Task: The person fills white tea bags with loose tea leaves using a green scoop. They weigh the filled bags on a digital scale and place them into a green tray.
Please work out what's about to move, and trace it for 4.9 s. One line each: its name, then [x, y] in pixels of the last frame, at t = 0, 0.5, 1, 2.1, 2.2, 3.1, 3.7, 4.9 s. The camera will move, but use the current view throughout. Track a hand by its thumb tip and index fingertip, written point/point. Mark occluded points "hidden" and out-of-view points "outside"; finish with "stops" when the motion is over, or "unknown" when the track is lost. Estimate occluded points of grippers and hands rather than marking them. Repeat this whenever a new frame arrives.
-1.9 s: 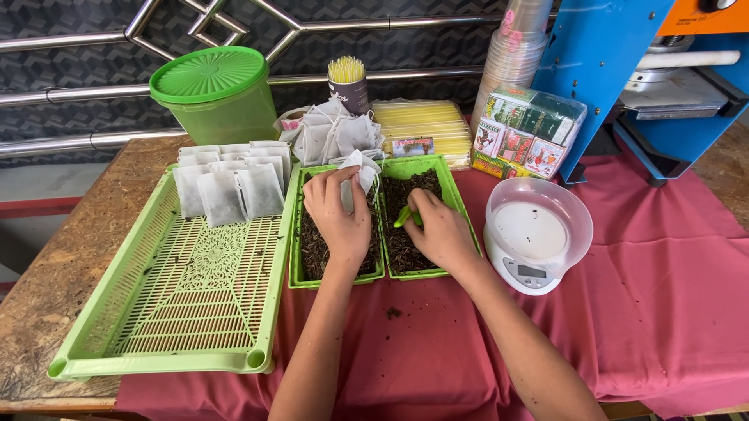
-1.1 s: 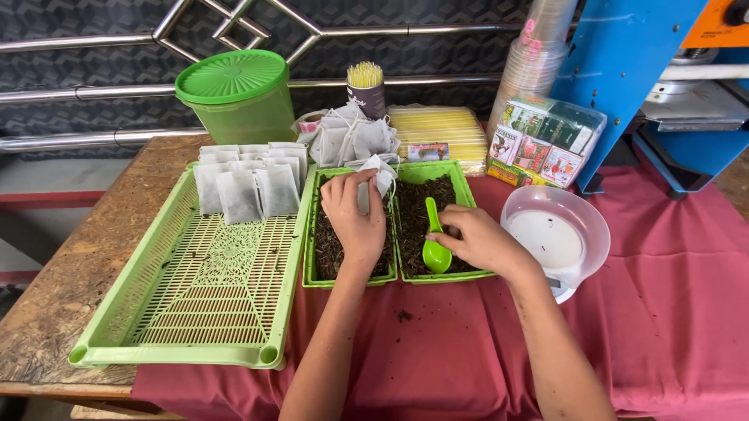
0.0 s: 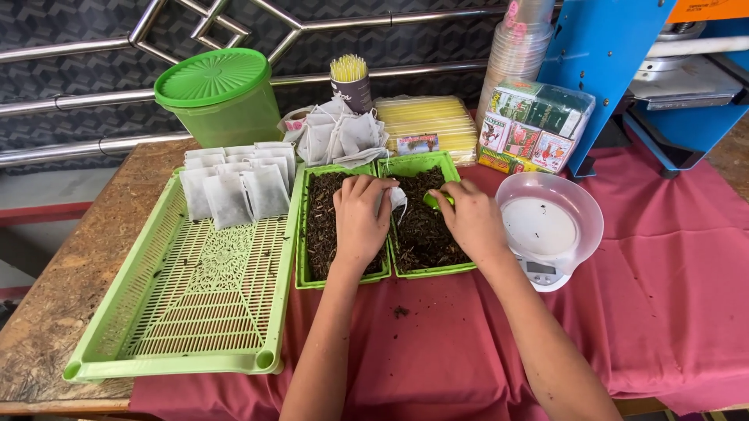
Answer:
green plastic scoop: [434, 201] [433, 208] [435, 214] [438, 196] [438, 197] [441, 197] [438, 199] [427, 183]
left hand: [385, 193]/[396, 187] [385, 194]/[396, 188] [383, 193]/[394, 187] [386, 195]/[399, 189] [392, 194]/[402, 189] [409, 200]/[418, 194] [400, 192]/[409, 187] [382, 186]/[387, 178]
right hand: [435, 195]/[443, 196] [424, 199]/[433, 201] [443, 195]/[446, 212] [471, 171]/[454, 188] [466, 173]/[449, 192] [465, 177]/[452, 206] [463, 174]/[450, 200] [451, 179]/[454, 187]

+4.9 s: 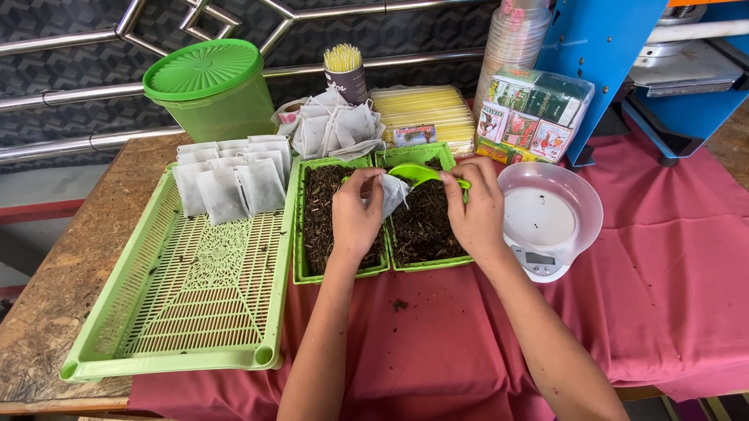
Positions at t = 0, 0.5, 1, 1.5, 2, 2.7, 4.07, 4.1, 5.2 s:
white tea bag: [392, 193] [391, 190] [389, 188] [375, 181] [404, 194] [402, 197] [406, 203] [407, 203] [419, 207]
green plastic scoop: [423, 174] [427, 206] [430, 214] [439, 189] [445, 182] [441, 191] [435, 196] [434, 196] [440, 193]
left hand: [378, 179]/[383, 170] [371, 173]/[378, 165] [370, 172]/[377, 164] [355, 171]/[363, 161] [397, 187]/[404, 181] [394, 185]/[402, 180] [405, 193]/[412, 190] [406, 194]/[413, 191] [419, 196]/[420, 195]
right hand: [447, 170]/[450, 178] [430, 177]/[437, 192] [440, 177]/[432, 203] [481, 155]/[463, 176] [490, 153]/[470, 171] [484, 156]/[465, 177] [462, 167]/[450, 185] stops

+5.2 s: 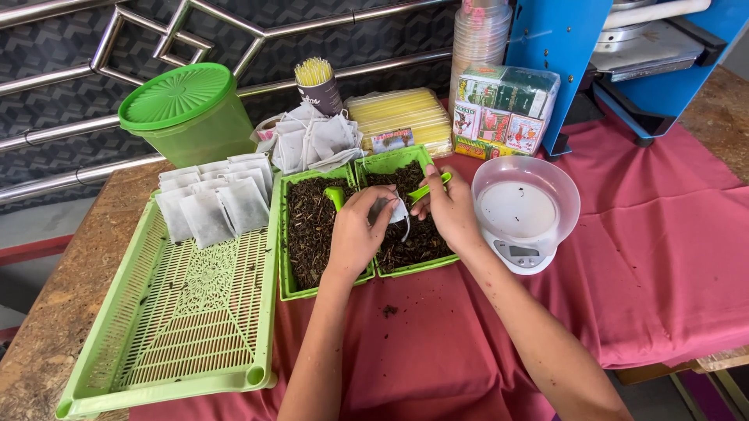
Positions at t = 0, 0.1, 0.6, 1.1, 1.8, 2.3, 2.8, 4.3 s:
white tea bag: [396, 210] [396, 212] [382, 202] [374, 199] [369, 194] [362, 192] [359, 190] [341, 203]
green plastic scoop: [418, 194] [415, 195] [398, 184] [397, 172] [396, 166] [405, 182] [410, 206] [415, 203]
left hand: [395, 199]/[395, 198] [397, 199]/[397, 199] [373, 188]/[376, 187] [356, 184]/[359, 183] [349, 180]/[351, 183] [336, 181]/[336, 182] [334, 178]/[335, 180] [315, 183]/[321, 177]
right hand: [433, 168]/[422, 186] [423, 168]/[414, 188] [407, 176]/[395, 169] [431, 168]/[419, 160] [433, 172]/[422, 160] [414, 186]/[408, 178] [415, 183]/[416, 199] [435, 171]/[433, 181]

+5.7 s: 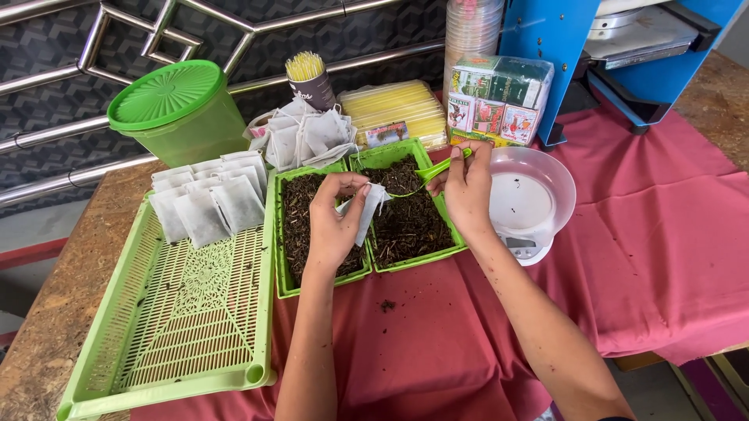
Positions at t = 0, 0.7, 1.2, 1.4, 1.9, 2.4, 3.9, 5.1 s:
green plastic scoop: [425, 177] [425, 176] [419, 182] [415, 182] [410, 180] [405, 179] [401, 172] [393, 170]
left hand: [364, 185]/[366, 177] [357, 184]/[365, 172] [371, 190]/[375, 175] [380, 196]/[373, 174] [379, 211]/[364, 167] [381, 205]/[361, 167] [374, 201]/[363, 164] [366, 201]/[358, 168]
right hand: [461, 154]/[458, 150] [459, 152]/[454, 148] [448, 155]/[446, 152] [443, 154]/[442, 151] [439, 157]/[439, 154] [435, 158]/[434, 155] stops

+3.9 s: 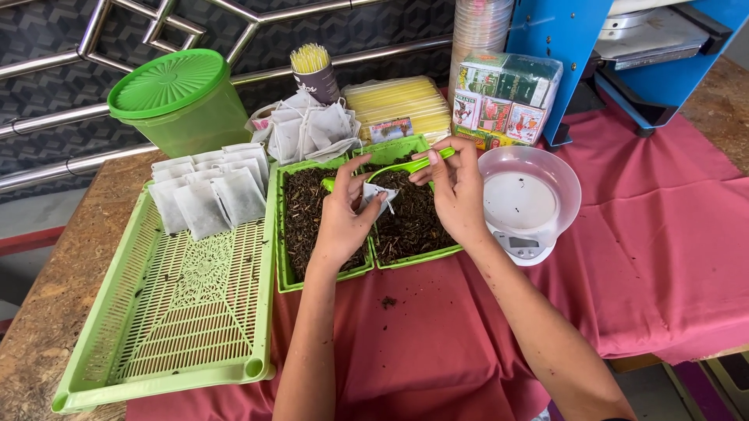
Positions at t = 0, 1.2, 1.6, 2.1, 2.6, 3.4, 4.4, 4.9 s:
white tea bag: [377, 200] [376, 202] [376, 202] [370, 199] [387, 188] [394, 174] stops
green plastic scoop: [407, 167] [401, 166] [409, 175] [401, 209] stops
left hand: [378, 197]/[368, 158] [370, 196]/[362, 163] [363, 195]/[362, 160] [354, 176]/[354, 149] [364, 179]/[354, 153] [395, 194]/[387, 175] [385, 190]/[377, 172] [382, 189]/[379, 169]
right hand: [438, 155]/[437, 148] [437, 157]/[438, 148] [441, 156]/[443, 150] [393, 191]/[386, 188] [402, 176]/[400, 176] [413, 164]/[411, 172] [396, 191]/[417, 123] [392, 196]/[394, 172]

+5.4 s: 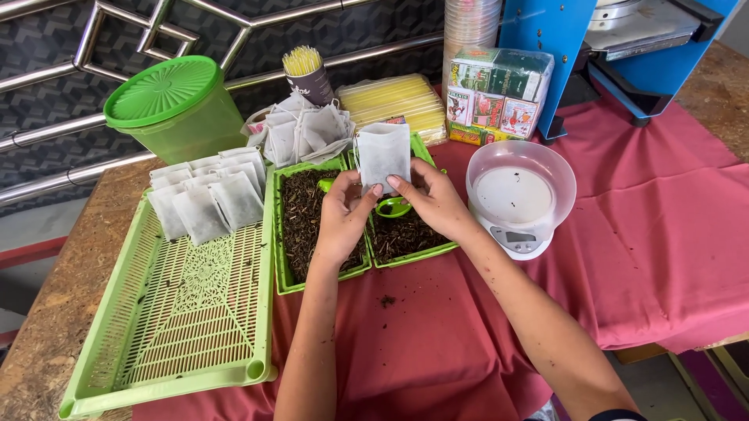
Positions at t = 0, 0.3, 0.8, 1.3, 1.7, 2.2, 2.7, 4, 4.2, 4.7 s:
white tea bag: [384, 158] [358, 167] [355, 183] [352, 180] stops
green plastic scoop: [394, 207] [394, 207] [398, 199] [398, 193] [394, 193] [396, 192] [393, 195] [399, 202] [401, 196] [409, 180]
left hand: [379, 185]/[375, 172] [358, 179]/[349, 164] [345, 194]/[341, 169] [342, 191]/[338, 167] [343, 189]/[338, 167] [344, 189]/[338, 168] [343, 188]/[338, 167] [345, 187]/[341, 168] [342, 191]/[338, 170] [337, 193]/[331, 171]
right hand: [394, 177]/[389, 171] [401, 187]/[394, 169] [421, 194]/[420, 183] [412, 193]/[412, 184] [394, 205]/[399, 208] [415, 207]/[390, 203] [397, 223]/[384, 224] [404, 174]/[410, 184] [424, 160]/[421, 170] [448, 146]/[442, 154]

